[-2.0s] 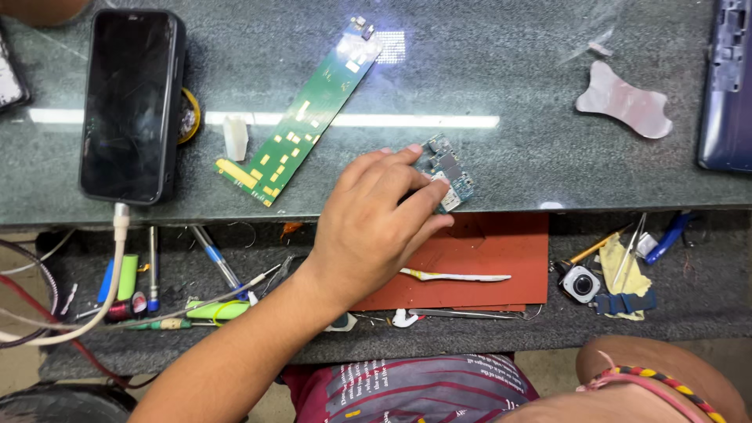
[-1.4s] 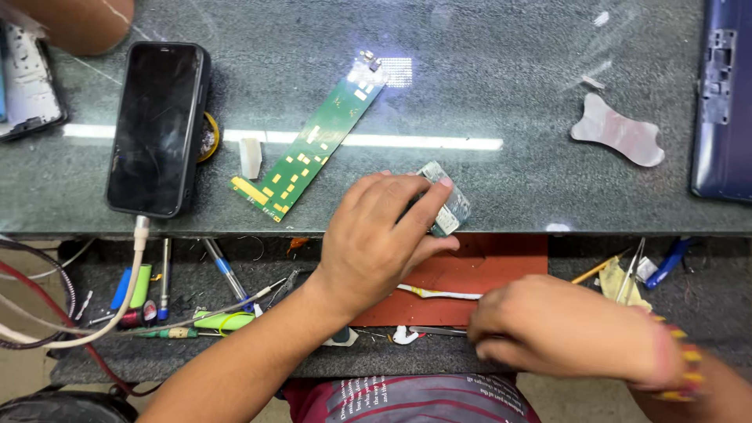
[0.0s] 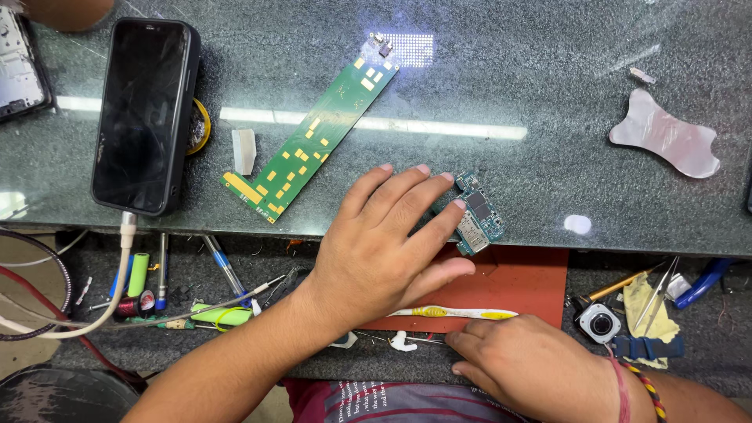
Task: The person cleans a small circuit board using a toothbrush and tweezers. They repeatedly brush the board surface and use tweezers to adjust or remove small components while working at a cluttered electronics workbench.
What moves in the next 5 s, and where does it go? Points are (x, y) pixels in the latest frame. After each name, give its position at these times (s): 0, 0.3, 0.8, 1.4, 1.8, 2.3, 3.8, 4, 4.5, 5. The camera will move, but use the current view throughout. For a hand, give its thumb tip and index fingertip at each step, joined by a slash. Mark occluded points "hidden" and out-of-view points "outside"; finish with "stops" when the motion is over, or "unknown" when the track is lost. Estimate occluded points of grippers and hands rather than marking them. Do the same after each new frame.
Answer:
small teal circuit board: (466, 214) (459, 207) (458, 207) (460, 208) (459, 206) (459, 206) (459, 207) (459, 207) (460, 207) (452, 209)
long metal tweezers: (444, 342) (453, 359) (493, 353) (509, 271) (492, 269) (487, 267) (484, 266) (482, 265) (483, 265) (490, 268)
left hand: (468, 265)/(458, 206) (443, 252)/(456, 209) (455, 256)/(449, 215) stops
right hand: (457, 373)/(455, 347) (454, 372)/(470, 357) (508, 390)/(521, 373) (517, 279)/(551, 287) (505, 283)/(537, 292) (505, 284)/(533, 290) (504, 283)/(536, 292) (505, 283)/(537, 292) (507, 284)/(540, 295) (515, 281)/(550, 298)

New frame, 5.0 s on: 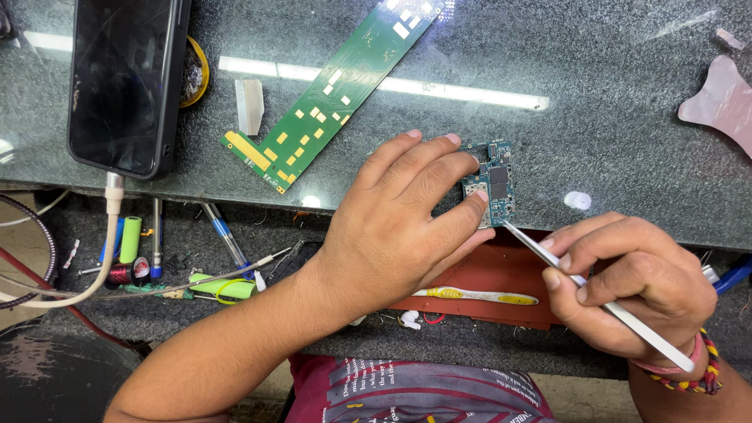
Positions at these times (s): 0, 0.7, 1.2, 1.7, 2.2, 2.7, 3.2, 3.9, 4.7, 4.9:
small teal circuit board: (486, 184) (480, 186) (481, 184) (482, 184) (482, 185) (481, 185) (491, 190) (503, 199) (495, 207) (494, 209)
long metal tweezers: (597, 295) (604, 288) (596, 283) (591, 279) (598, 283) (594, 281) (614, 277) (593, 287) (604, 277) (604, 278)
left hand: (487, 237)/(480, 197) (488, 242)/(480, 204) (488, 237)/(481, 203) (487, 235)/(483, 200) (486, 237)/(482, 202) (486, 237)/(481, 202) (478, 244)/(482, 211) (465, 257)/(482, 219) (461, 248)/(466, 231) (498, 270)/(488, 216)
right hand: (550, 269)/(592, 292) (556, 260)/(595, 280) (547, 259)/(587, 278) (544, 257)/(583, 275) (546, 258)/(586, 279) (549, 257)/(586, 278) (561, 252)/(601, 262) (542, 266)/(576, 276) (559, 252)/(597, 258) (557, 250)/(593, 258)

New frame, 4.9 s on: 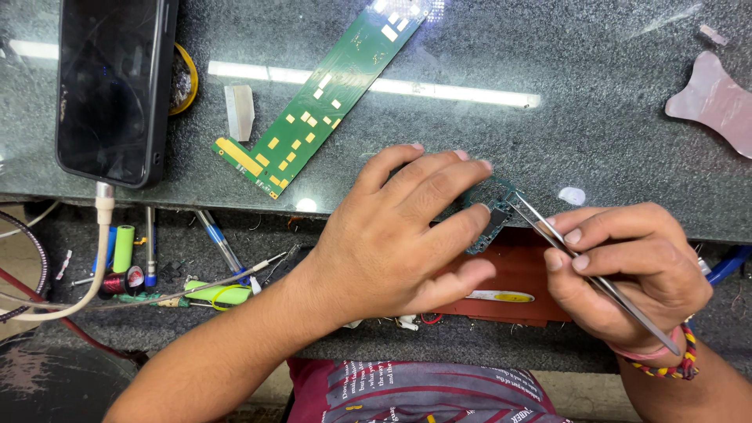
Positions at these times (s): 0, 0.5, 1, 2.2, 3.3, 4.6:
small teal circuit board: (484, 209) (480, 195) stops
long metal tweezers: (596, 274) (607, 275) (594, 283) (610, 283) stops
left hand: (490, 269)/(479, 216) (458, 244)/(482, 186) (458, 236)/(489, 191) (478, 231)/(484, 192) stops
right hand: (548, 247)/(584, 255) (555, 247)/(589, 253) (542, 259)/(566, 260) (550, 260)/(577, 265) stops

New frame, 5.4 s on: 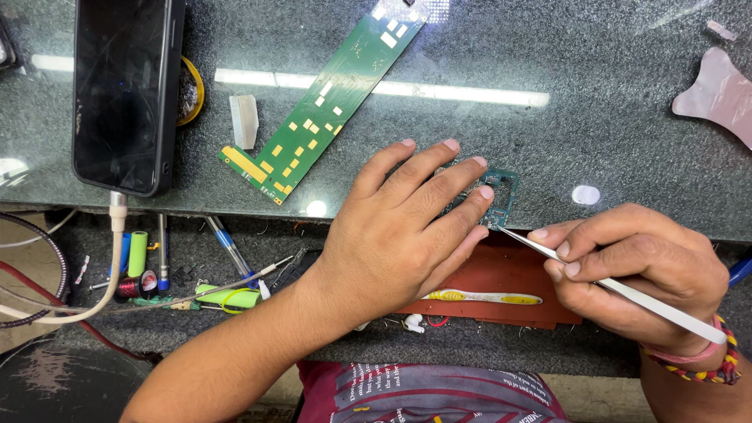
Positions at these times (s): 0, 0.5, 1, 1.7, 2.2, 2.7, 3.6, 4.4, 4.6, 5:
long metal tweezers: (611, 283) (611, 281) (612, 282) (613, 282) (613, 277) (613, 274) (613, 275) (615, 283) (616, 280) (642, 266)
left hand: (478, 231)/(483, 194) (478, 231)/(483, 194) (478, 234)/(482, 195) (477, 235)/(482, 196) (477, 233)/(483, 195) (478, 234)/(482, 194) (478, 233)/(483, 195) (479, 232)/(484, 194) (478, 231)/(484, 194) (482, 233)/(497, 164)
right hand: (550, 262)/(579, 265) (549, 258)/(580, 264) (548, 258)/(581, 263) (551, 259)/(583, 264) (549, 256)/(582, 261) (551, 254)/(584, 259) (550, 254)/(582, 260) (552, 263)/(583, 266) (556, 263)/(585, 266) (580, 250)/(611, 244)

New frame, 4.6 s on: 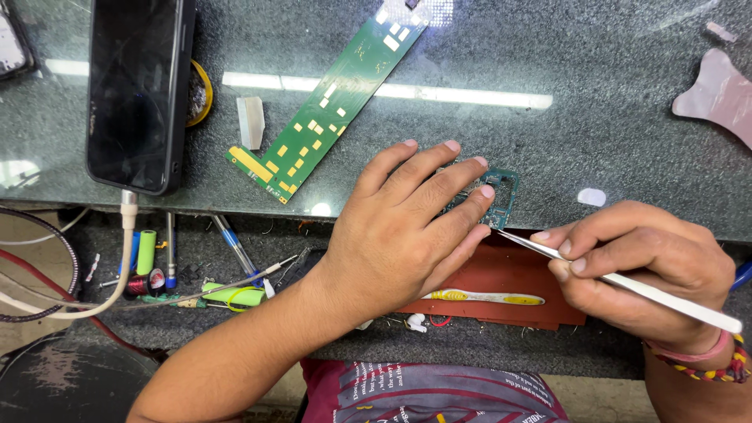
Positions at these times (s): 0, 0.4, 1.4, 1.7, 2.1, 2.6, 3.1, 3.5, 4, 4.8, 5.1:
long metal tweezers: (618, 280) (637, 263) (605, 274) (607, 274) (605, 279) (605, 281) (522, 307) (474, 322) stops
white and yellow toothbrush: (477, 296) (477, 296) (477, 296) (477, 296) (477, 296) (477, 296) (477, 296) (470, 301) (491, 322) (593, 241) (571, 236)
left hand: (480, 230)/(486, 194) (484, 232)/(499, 163) (487, 249)/(491, 201) (496, 253)/(485, 206) (496, 256)/(483, 205) (494, 255)/(482, 206) (491, 239)/(480, 195) (474, 234)/(481, 188) (481, 230)/(480, 186) (487, 243)/(477, 203) (491, 252)/(472, 211)
right hand: (559, 262)/(587, 266) (582, 250)/(614, 244) (552, 244)/(588, 252) (554, 247)/(588, 256) (549, 252)/(581, 258) (550, 254)/(582, 259) (531, 335)/(529, 331) (475, 332)/(481, 313) (504, 334)/(489, 321) (588, 268)/(579, 218) (576, 255)/(565, 197)

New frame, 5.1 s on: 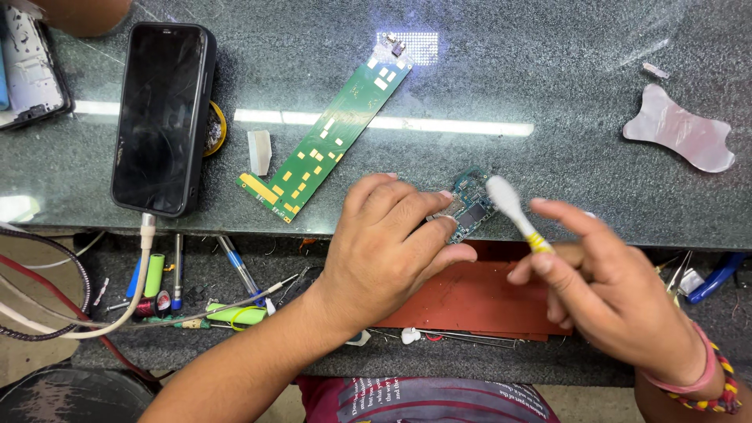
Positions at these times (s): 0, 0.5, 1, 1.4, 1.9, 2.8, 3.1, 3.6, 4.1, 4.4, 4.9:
small teal circuit board: (463, 207) (459, 209) (447, 195) (440, 182) (444, 191) (435, 200) (437, 187) (435, 195) (434, 193) (432, 195) (415, 187)
white and yellow toothbrush: (543, 249) (573, 229) (531, 142) (523, 176) (536, 93) (526, 139) (547, 112) (509, 159) (525, 142) (508, 150) (524, 111)
left hand: (469, 259)/(450, 224) (462, 255)/(453, 217) (451, 246)/(443, 198) (448, 228)/(421, 186) (396, 217)/(424, 180) (404, 231)/(425, 201) (403, 228)/(420, 200) (401, 229)/(418, 199) (403, 232)/(418, 200) (403, 228)/(416, 198) (413, 240)/(402, 217)
right hand: (548, 265)/(535, 215) (569, 242)/(557, 198) (541, 156)/(511, 135) (527, 197)/(492, 171) (541, 142)/(491, 134) (526, 188)/(475, 172) (532, 169)/(475, 158) (514, 188)/(462, 175) (524, 183)/(477, 171) (509, 189)/(453, 176) (517, 170)/(470, 163)

